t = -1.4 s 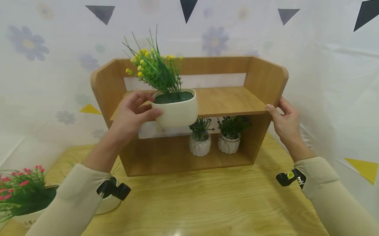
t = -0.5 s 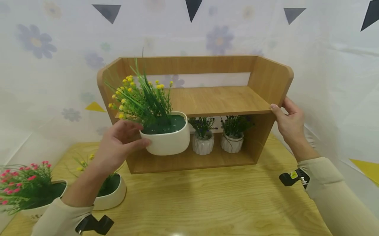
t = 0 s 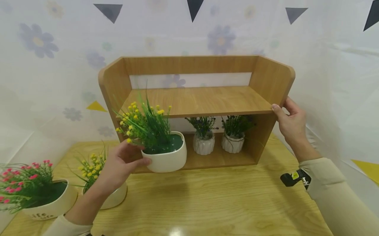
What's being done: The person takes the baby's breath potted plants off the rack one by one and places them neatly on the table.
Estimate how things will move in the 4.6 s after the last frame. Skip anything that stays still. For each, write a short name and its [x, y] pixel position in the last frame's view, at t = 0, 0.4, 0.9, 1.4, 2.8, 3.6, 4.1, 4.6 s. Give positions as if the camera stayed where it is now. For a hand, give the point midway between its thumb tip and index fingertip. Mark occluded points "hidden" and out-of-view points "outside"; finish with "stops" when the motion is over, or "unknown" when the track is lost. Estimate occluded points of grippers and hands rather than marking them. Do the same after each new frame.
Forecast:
yellow flowers in cream oval pot: [163, 148] [167, 162] [167, 172] [166, 183] [164, 185] stops
left hand: [150, 154] [154, 167] [156, 179] [155, 190] [150, 187] [128, 198] [109, 172] [103, 138]

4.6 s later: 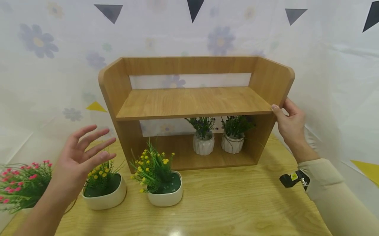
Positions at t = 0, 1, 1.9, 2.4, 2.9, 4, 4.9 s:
left hand: [103, 138] [112, 96] [117, 99] [120, 100] stops
right hand: [275, 100] [275, 100] [275, 101] [275, 100] [279, 104] [232, 143] [213, 143]

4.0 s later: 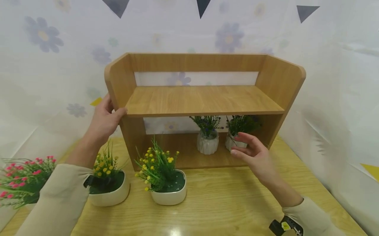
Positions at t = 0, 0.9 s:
right hand: [238, 143] [217, 142]

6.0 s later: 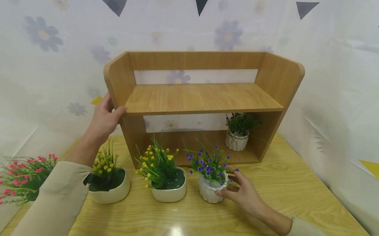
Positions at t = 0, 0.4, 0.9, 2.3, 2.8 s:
right hand: [222, 179] [219, 178] [219, 179] [239, 160] [245, 147]

